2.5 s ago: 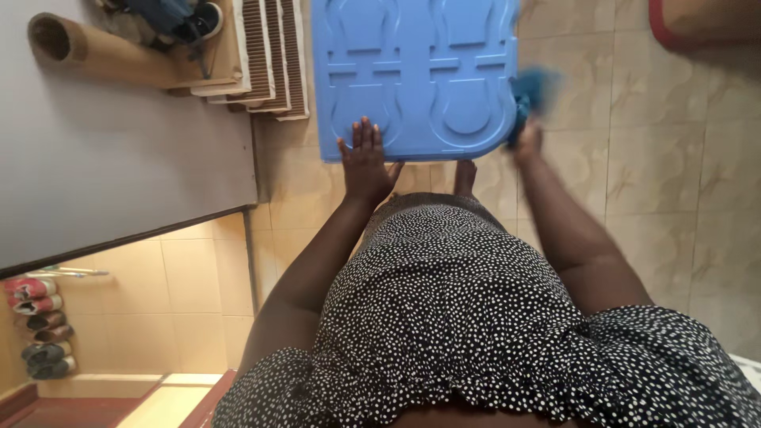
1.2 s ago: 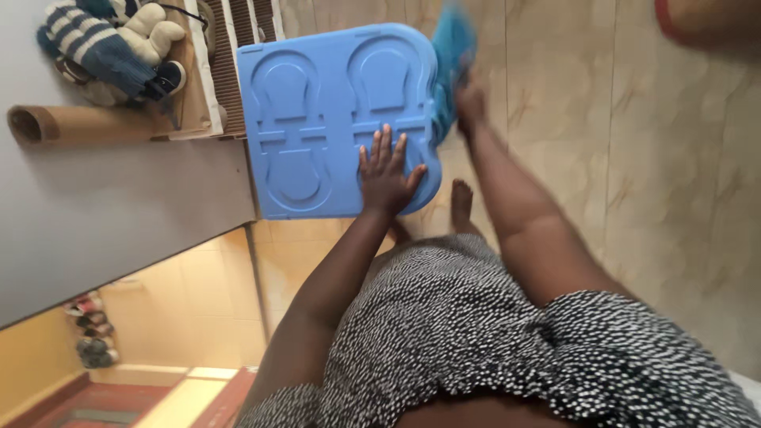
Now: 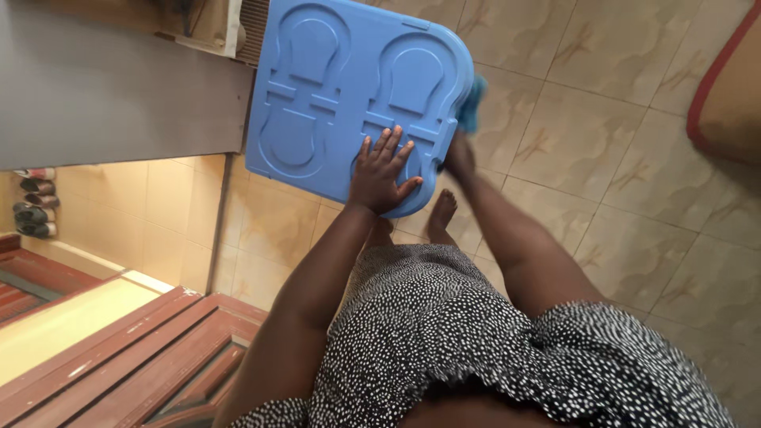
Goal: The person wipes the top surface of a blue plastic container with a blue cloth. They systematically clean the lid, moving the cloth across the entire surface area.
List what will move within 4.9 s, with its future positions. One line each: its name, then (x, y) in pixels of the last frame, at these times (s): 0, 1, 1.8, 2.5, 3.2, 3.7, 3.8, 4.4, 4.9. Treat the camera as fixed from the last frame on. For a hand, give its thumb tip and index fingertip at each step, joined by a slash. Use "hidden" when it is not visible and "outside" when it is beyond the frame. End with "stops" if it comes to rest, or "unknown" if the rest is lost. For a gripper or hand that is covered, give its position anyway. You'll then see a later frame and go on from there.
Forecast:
blue plastic drawer container: (354, 105) (368, 96) (377, 76) (377, 76) (377, 76) (377, 76) (377, 76) (377, 76) (370, 82)
teal blue cloth: (471, 105) (433, 104) (435, 35) (375, 17) (355, 51) (434, 99) (453, 65) outside (468, 11)
left hand: (420, 178)/(408, 140) (415, 164)/(418, 151) (420, 132)/(403, 112) (392, 117)/(355, 125) (381, 120)/(350, 123) (368, 130)/(339, 136) (361, 130)/(331, 138) (390, 138)/(358, 148) (390, 144)/(344, 157)
right hand: (434, 141)/(436, 135) (392, 136)/(395, 103) (398, 68)/(380, 49) (350, 53)/(332, 14) (347, 87)/(326, 36) (474, 100)/(443, 103) (477, 58)/(453, 59) (375, 10)/outside (457, 10)/outside

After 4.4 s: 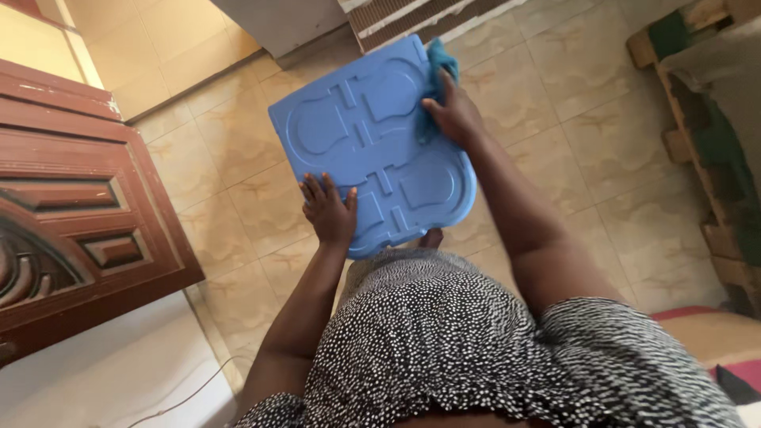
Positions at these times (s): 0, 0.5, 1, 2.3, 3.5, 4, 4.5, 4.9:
blue plastic drawer container: (373, 145) (376, 144) (364, 146) (343, 178) (350, 181) stops
teal blue cloth: (438, 78) (472, 161) (455, 181) (432, 196) (438, 210) (444, 116) (440, 132) (440, 209)
left hand: (355, 190)/(323, 174) (352, 196)/(308, 175) (332, 191)/(280, 168) (424, 194)/(376, 165) (428, 198)/(381, 167) stops
right hand: (423, 103)/(443, 69) (469, 157)/(475, 139) (453, 170)/(462, 159) (430, 196)/(427, 194) (423, 200)/(423, 192) (440, 133)/(418, 137) (433, 148)/(422, 160) (432, 201)/(416, 210)

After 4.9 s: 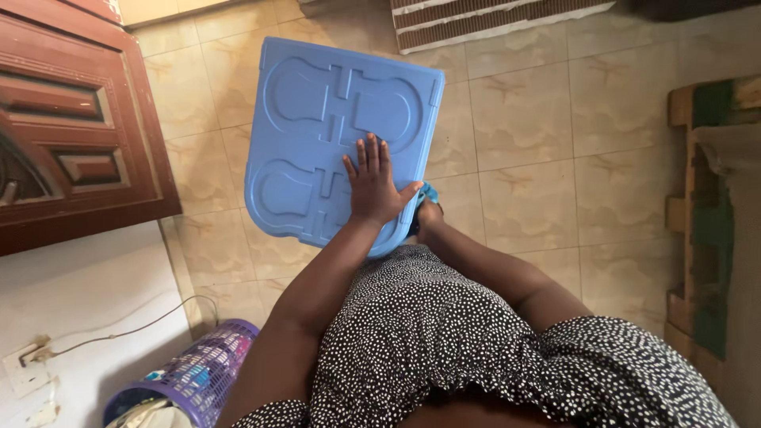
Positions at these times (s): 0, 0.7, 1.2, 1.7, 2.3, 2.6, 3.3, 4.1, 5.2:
blue plastic drawer container: (340, 147) (343, 147) (346, 145) (347, 145) (350, 149) (348, 147) (370, 140) (319, 108) (319, 63)
teal blue cloth: (426, 199) (429, 190) (444, 141) (433, 191) (444, 171) (449, 154) (458, 166) (413, 112) (428, 38)
left hand: (419, 186)/(379, 142) (420, 184)/(380, 141) (421, 184)/(381, 140) (423, 183)/(382, 139) (414, 178)/(387, 143) (343, 163)/(309, 138) (288, 141)/(301, 144) (246, 129)/(255, 128) (244, 102)/(257, 102)
right hand: (420, 188)/(402, 193) (428, 163)/(415, 173) (453, 124)/(426, 121) (432, 170)/(415, 178) (457, 169)/(440, 166) (428, 173)/(431, 156) (429, 168)/(435, 153) (383, 120)/(390, 100) (395, 56)/(398, 36)

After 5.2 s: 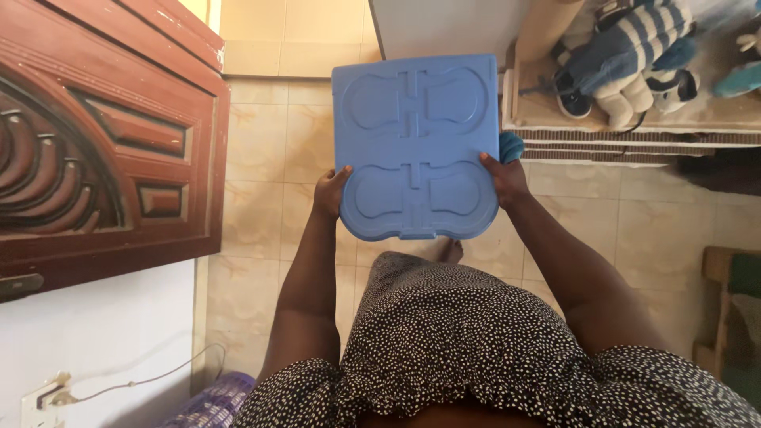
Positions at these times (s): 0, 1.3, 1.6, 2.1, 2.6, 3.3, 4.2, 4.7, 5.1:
blue plastic drawer container: (416, 149) (422, 77) (431, 75) (431, 70) (431, 70) (419, 79) (437, 70) stops
teal blue cloth: (510, 146) (361, 79) (431, 68) (358, 78) (476, 87) (468, 204) (426, 172) (464, 172) (401, 167)
left hand: (346, 167)/(353, 169) (342, 84)/(349, 92) (363, 119)/(349, 101) (361, 124)/(347, 105) (364, 127)/(342, 96) (366, 152)/(370, 106) (355, 150)/(389, 126) (355, 145)/(390, 124) (365, 145)/(394, 122)
right hand: (481, 155)/(484, 141) (354, 132)/(374, 115) (433, 103)/(455, 81) (362, 136)/(360, 106) (478, 135)/(485, 112) (486, 186)/(490, 181) (393, 159)/(414, 140) (462, 140)/(480, 141) (375, 169)/(378, 165)

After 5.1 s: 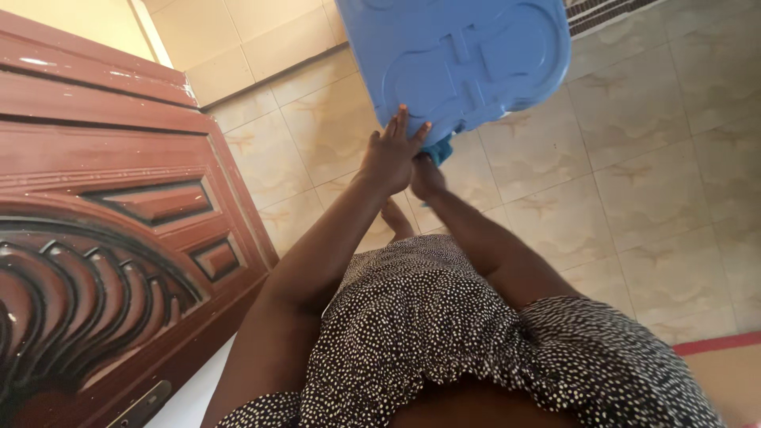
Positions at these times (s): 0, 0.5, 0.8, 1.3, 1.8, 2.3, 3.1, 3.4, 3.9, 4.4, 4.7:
blue plastic drawer container: (452, 36) (452, 36) (452, 36) (452, 36) (452, 36) (435, 31) (424, 31) (423, 36) (428, 25) (434, 23) (438, 18)
teal blue cloth: (439, 150) (612, 57) (488, 45) (545, 13) (433, 86) (465, 167) (469, 160) (361, 52) (386, 28) (396, 52) (460, 82)
left hand: (406, 158)/(427, 119) (405, 154)/(430, 113) (406, 155)/(431, 111) (407, 155)/(432, 112) (409, 157)/(422, 123) (375, 104)/(365, 110) (381, 111)/(360, 109) (380, 117)/(356, 100) (390, 120)/(366, 103) (392, 119)/(362, 92) (400, 120)/(363, 98)
right hand: (412, 165)/(413, 158) (592, 90)/(628, 60) (459, 99)/(459, 94) (529, 49)/(529, 50) (437, 148)/(423, 129) (492, 118)/(481, 120) (442, 125)/(465, 120) (349, 78)/(361, 43) (374, 57)/(386, 38) (388, 85)/(386, 72) (478, 110)/(466, 100)

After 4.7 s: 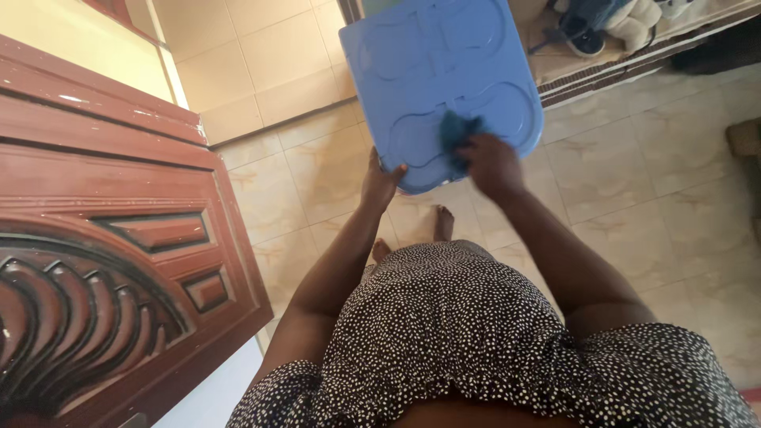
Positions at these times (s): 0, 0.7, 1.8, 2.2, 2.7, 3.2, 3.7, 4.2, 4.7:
blue plastic drawer container: (442, 86) (444, 91) (455, 95) stops
teal blue cloth: (459, 138) (409, 128) (567, 110) (528, 139) (486, 170) (452, 195) (362, 246) (541, 185) (552, 94)
left hand: (405, 166)/(373, 145) (402, 171)/(382, 155) (416, 172)/(390, 156) (408, 173)/(380, 157) (408, 170)/(379, 155) (407, 172)/(381, 155) (411, 171)/(387, 155) (414, 173)/(387, 157) (420, 171)/(388, 155)
right hand: (474, 162)/(463, 153) (399, 154)/(394, 143) (588, 90)/(567, 84) (519, 122)/(505, 117) (508, 148)/(508, 147) (451, 176)/(454, 179) (403, 195)/(405, 195) (552, 174)/(551, 172) (556, 125)/(562, 111)

